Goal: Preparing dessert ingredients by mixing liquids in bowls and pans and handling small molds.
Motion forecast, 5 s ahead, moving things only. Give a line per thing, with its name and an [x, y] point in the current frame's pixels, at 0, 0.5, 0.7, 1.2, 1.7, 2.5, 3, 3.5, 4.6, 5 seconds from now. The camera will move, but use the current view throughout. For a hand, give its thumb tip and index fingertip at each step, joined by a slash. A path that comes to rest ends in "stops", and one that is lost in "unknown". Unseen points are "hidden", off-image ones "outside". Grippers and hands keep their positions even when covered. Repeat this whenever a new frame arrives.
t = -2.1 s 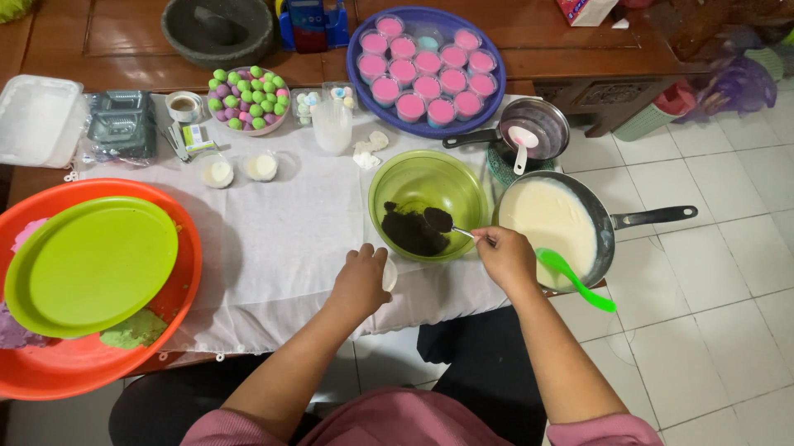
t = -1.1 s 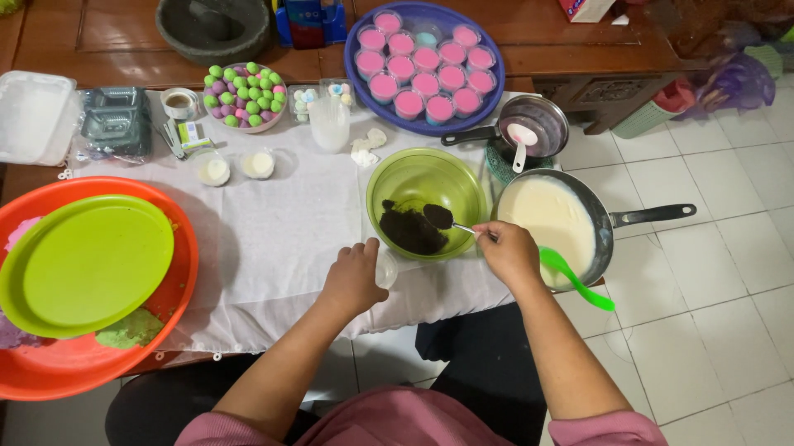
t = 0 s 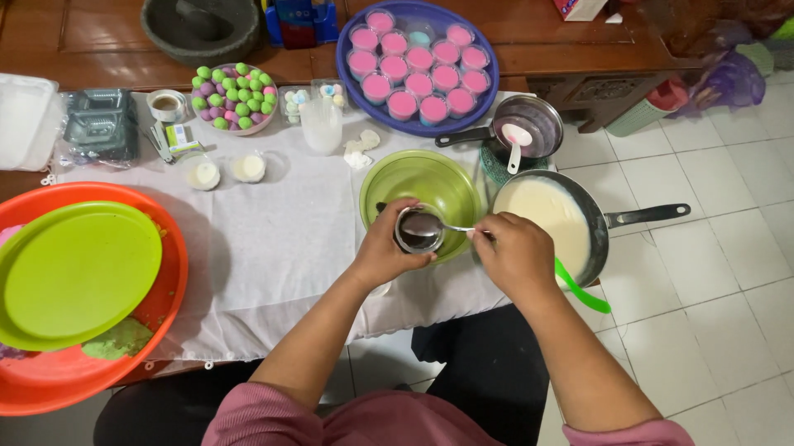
metal spoon: [444, 227] [446, 228] [451, 224] [408, 204] stops
green plastic ladle: [573, 284] [573, 284] [573, 284] [572, 263] [559, 238] [558, 227] [619, 225] [623, 226] [607, 233] [609, 235]
small clear plastic cup: [418, 230] [402, 237] [400, 240] [392, 255] [413, 266] [441, 258] [517, 225] [527, 222] stops
left hand: [433, 260]/[418, 204] [418, 261]/[398, 210] [412, 269]/[394, 217] [411, 288]/[385, 228] [430, 300]/[407, 237] [454, 291]/[436, 228] [533, 248]/[521, 200] [540, 245]/[529, 197] stops
right hand: [477, 234]/[480, 232] [481, 236]/[483, 234] [477, 230]/[475, 229] [562, 285]/[561, 277] [533, 251]/[530, 246] [555, 249]/[549, 245] [620, 259]/[610, 253] [614, 266]/[606, 260] [601, 278]/[597, 270] [604, 276]/[603, 271]

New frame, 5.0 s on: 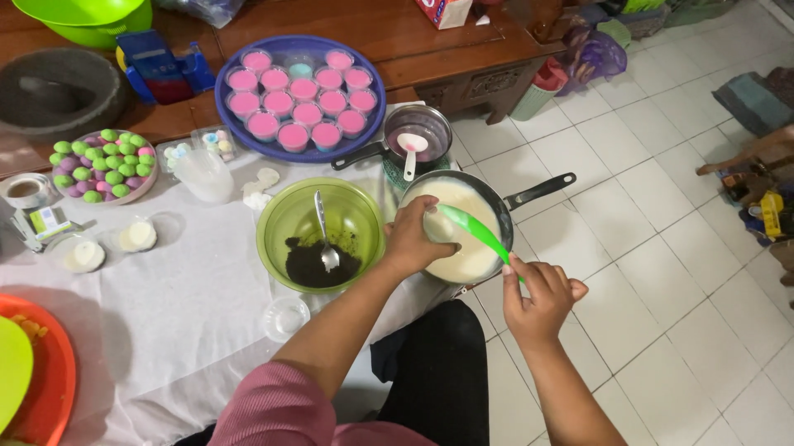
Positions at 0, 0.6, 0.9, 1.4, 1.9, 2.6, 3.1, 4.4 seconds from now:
metal spoon: [325, 235] [325, 235] [325, 235] [325, 235] [325, 235] [325, 235] [325, 235] [339, 215]
green plastic ladle: [478, 229] [491, 226] [500, 223] [466, 264] [450, 272] [442, 268] [469, 280] [469, 280]
translucent green bowl of dark crumbs: [320, 234] [320, 234] [320, 234] [320, 234] [320, 234] [320, 234] [320, 234] [319, 218]
small clear plastic cup: [442, 224] [447, 225] [435, 230] [306, 255] [97, 295] hidden hidden [85, 300]
left hand: [457, 249]/[435, 203] [462, 251]/[443, 203] [449, 253]/[427, 206] [339, 272]/[300, 227] [146, 281]/[81, 290] [96, 294]/[74, 294] [173, 278]/[112, 265] [273, 253]/[250, 205]
right hand: [510, 261]/[507, 257] [511, 265]/[509, 258] [521, 262]/[520, 255] [477, 279]/[482, 262] [440, 285]/[437, 267] [434, 287]/[431, 270] [402, 276]/[395, 257] [354, 218]/[350, 213]

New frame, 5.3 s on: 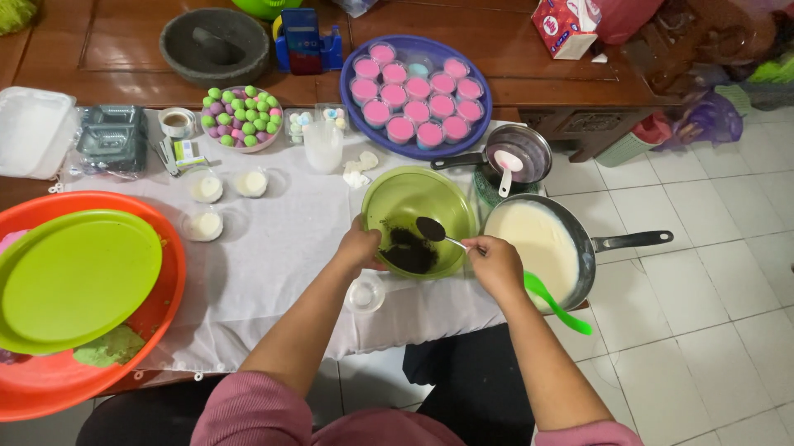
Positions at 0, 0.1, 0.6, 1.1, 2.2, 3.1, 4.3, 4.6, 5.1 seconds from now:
metal spoon: [448, 239] [449, 239] [449, 239] [447, 238] [446, 229] [454, 228] [423, 225] stops
green plastic ladle: [548, 300] [548, 300] [548, 300] [548, 300] [548, 300] hidden [513, 234] [507, 251] [505, 251]
small clear plastic cup: [363, 292] [363, 292] [369, 289] [366, 290] [418, 238] [382, 239] [411, 286] [406, 288] [415, 284]
left hand: [379, 234]/[363, 215] [380, 238]/[365, 218] [370, 315]/[362, 265] [371, 319]/[356, 276] [437, 266]/[416, 217] [408, 262]/[370, 214] [428, 318]/[418, 258] [424, 319]/[413, 260] [432, 316]/[424, 258]
right hand: [472, 255]/[462, 247] [474, 256]/[465, 247] [476, 256]/[466, 248] [473, 255]/[465, 247] [477, 241]/[476, 243] [489, 239]/[488, 237] [533, 257]/[530, 249] [533, 263]/[527, 261] [538, 267]/[533, 266]

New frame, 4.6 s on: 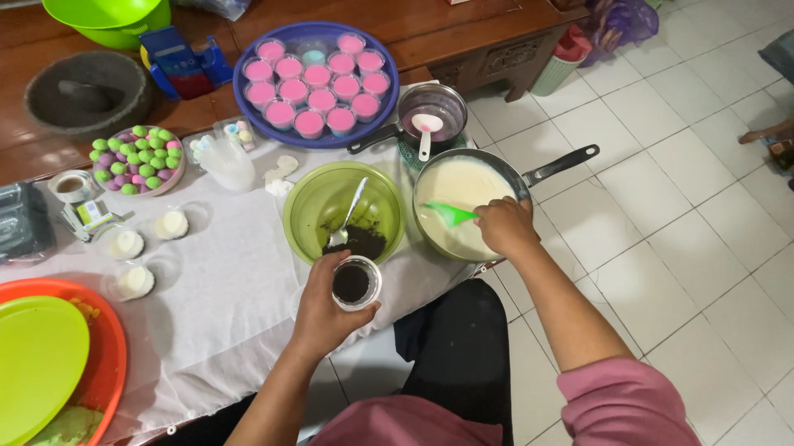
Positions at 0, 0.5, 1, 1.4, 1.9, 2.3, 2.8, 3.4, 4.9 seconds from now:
green plastic ladle: [454, 214] [454, 214] [500, 200] [498, 192] [485, 195] [481, 204] [481, 200] [485, 204] [507, 218]
small clear plastic cup: [355, 282] [363, 276] [421, 214] [451, 206] [446, 205] [448, 208] [448, 204] [453, 206] [437, 211]
left hand: [375, 309]/[348, 255] [384, 303]/[359, 249] [438, 237]/[414, 192] [471, 225]/[449, 186] [467, 222]/[445, 180] [467, 225]/[444, 182] [469, 222]/[444, 180] [472, 227]/[448, 181] [452, 234]/[430, 185]
right hand: [480, 218]/[475, 218] [487, 221]/[483, 221] [537, 223]/[531, 220] [540, 213]/[532, 205] [528, 226]/[523, 213] [520, 235]/[517, 223] [518, 236]/[517, 224] [519, 243]/[518, 228] [533, 246]/[536, 242]

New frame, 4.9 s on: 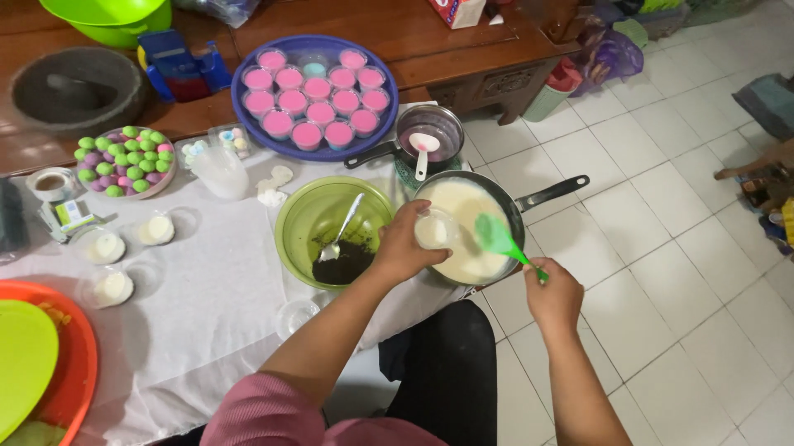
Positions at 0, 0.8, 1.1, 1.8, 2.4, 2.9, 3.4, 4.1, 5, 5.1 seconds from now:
metal spoon: [341, 230] [341, 230] [341, 230] [348, 237] [345, 215] [362, 240] [370, 238] stops
green plastic ladle: [505, 243] [355, 308] [313, 303] [329, 321] stops
translucent green bowl of dark crumbs: [336, 232] [336, 232] [336, 232] [336, 232] [332, 217] [330, 205] [340, 231] [333, 232] stops
small clear plastic cup: [434, 230] [177, 256] [161, 251] [159, 265] stops
left hand: [448, 255]/[428, 204] [200, 264]/[147, 250] [183, 261]/[138, 248] [302, 249]/[283, 240] [282, 259]/[266, 214] [300, 253]/[265, 206] [303, 253]/[286, 232] [308, 339]/[295, 302] [287, 303]/[293, 303] [288, 303]/[294, 304]
right hand: [526, 270]/[529, 267] [446, 273]/[449, 255] [434, 273]/[435, 253] [359, 219]/[358, 223] [366, 213]/[358, 211] [377, 248]/[369, 242] [396, 247]/[388, 241] stops

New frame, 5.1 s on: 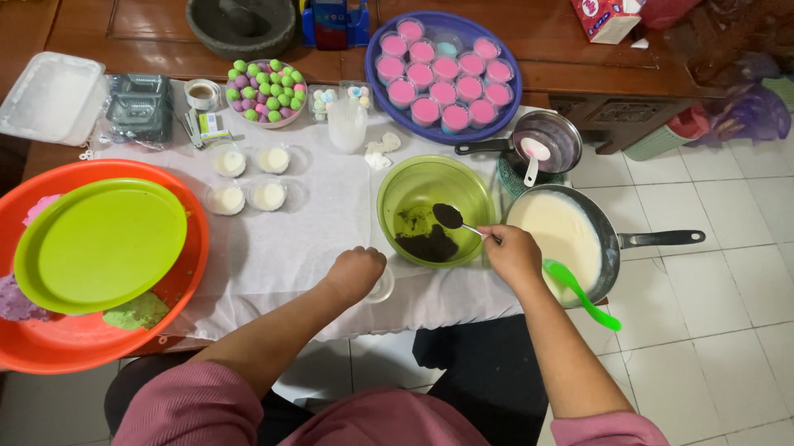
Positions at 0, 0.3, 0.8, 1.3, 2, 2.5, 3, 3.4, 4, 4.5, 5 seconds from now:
metal spoon: [465, 225] [465, 225] [465, 225] [464, 226] [463, 227] [463, 226] [462, 227] [473, 217] [452, 216] [448, 239] [463, 219]
small clear plastic cup: [377, 282] [377, 279] [372, 279] [371, 278] [338, 245] [351, 244] [356, 233] [397, 216] [427, 224] [425, 238] [384, 229]
left hand: [365, 265]/[370, 268] [362, 263]/[367, 263] [380, 299]/[374, 299] [375, 299]/[371, 301] [341, 257]/[341, 249] [366, 275]/[364, 265] [371, 256]/[365, 252] [401, 238]/[390, 190] [434, 244]/[429, 190] [427, 257]/[427, 204] [399, 256]/[378, 199]
right hand: [489, 242]/[479, 234] [488, 241]/[479, 234] [488, 241]/[478, 235] [487, 243]/[478, 236] [486, 242]/[478, 235] [485, 242]/[477, 235] [485, 241]/[477, 235] [501, 231]/[492, 224] [479, 224]/[474, 224] [473, 242]/[469, 244] [495, 233]/[496, 228]

